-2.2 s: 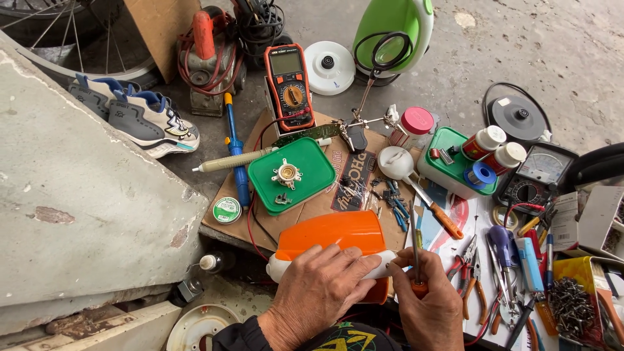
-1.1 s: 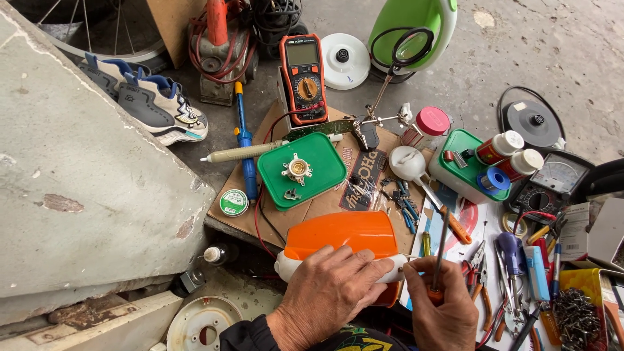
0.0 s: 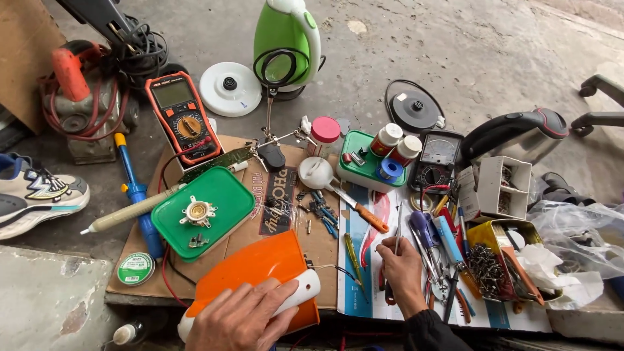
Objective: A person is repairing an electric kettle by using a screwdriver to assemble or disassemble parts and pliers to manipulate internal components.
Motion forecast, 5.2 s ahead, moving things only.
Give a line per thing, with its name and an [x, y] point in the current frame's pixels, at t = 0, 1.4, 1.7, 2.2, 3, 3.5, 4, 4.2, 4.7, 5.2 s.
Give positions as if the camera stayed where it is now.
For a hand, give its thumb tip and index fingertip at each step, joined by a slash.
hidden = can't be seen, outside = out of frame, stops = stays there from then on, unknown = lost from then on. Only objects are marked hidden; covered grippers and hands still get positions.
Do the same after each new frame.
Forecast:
orange and dark blue screwdriver: [395, 252] [402, 236] [377, 229] [364, 217] [351, 282] [345, 280] stops
left hand: [291, 308]/[293, 280] [294, 302]/[296, 276] [296, 297]/[295, 275] [296, 296]/[295, 274] [298, 305]/[294, 278] stops
right hand: [380, 246]/[382, 244] [390, 235]/[388, 237] [365, 230]/[365, 222] [363, 221]/[361, 214] [320, 279]/[318, 280] [314, 280]/[314, 279] [315, 281]/[314, 277] [315, 279]/[312, 277] [316, 283]/[314, 279] [323, 283]/[318, 269]

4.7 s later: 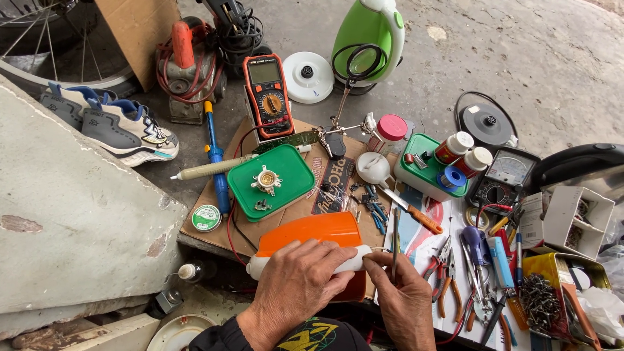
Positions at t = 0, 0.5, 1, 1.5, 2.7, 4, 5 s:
orange and dark blue screwdriver: [395, 271] [397, 270] [485, 301] [572, 310] [444, 245] [405, 228] [387, 224]
left hand: [350, 274]/[352, 251] [349, 273]/[352, 251] [352, 269]/[353, 247] [342, 252]/[364, 244] [351, 262]/[354, 233] stops
right hand: [367, 264]/[365, 260] [375, 264]/[370, 252] [486, 267]/[484, 232] [499, 280]/[466, 286] [394, 248]/[394, 241] [373, 242]/[371, 235] [362, 245]/[389, 258]

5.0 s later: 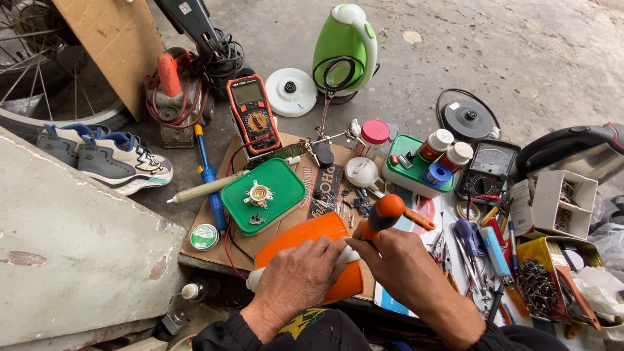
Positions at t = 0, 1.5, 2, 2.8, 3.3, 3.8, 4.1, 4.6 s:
orange kettle with white handle: [307, 250] [306, 253] [314, 254] [322, 260] stops
orange and dark blue screwdriver: [372, 225] [374, 240] [366, 249] hidden hidden hidden hidden hidden
left hand: [345, 263]/[342, 239] [358, 248]/[350, 245] [347, 259]/[342, 235] [345, 255]/[333, 241] [346, 257]/[331, 244] [348, 257]/[328, 247] [347, 257]/[334, 239] [349, 259]/[335, 242]
right hand: [351, 247]/[378, 257] [357, 263]/[376, 206] [380, 247]/[381, 260] [352, 215]/[343, 185] [362, 213]/[347, 201] [341, 215]/[346, 192] [358, 206]/[336, 179] [346, 205]/[344, 187]

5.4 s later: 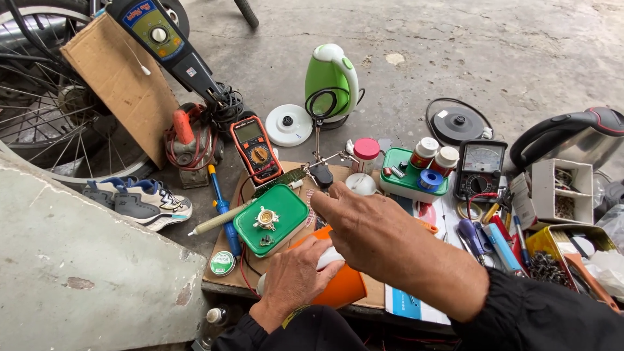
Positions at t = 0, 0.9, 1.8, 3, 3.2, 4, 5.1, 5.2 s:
right hand: [344, 223]/[319, 207] [335, 221]/[331, 215] [329, 227]/[338, 213] [340, 226]/[340, 216] [337, 224]/[340, 209] [340, 224]/[345, 212] [335, 220]/[337, 216] [335, 216]/[336, 215]

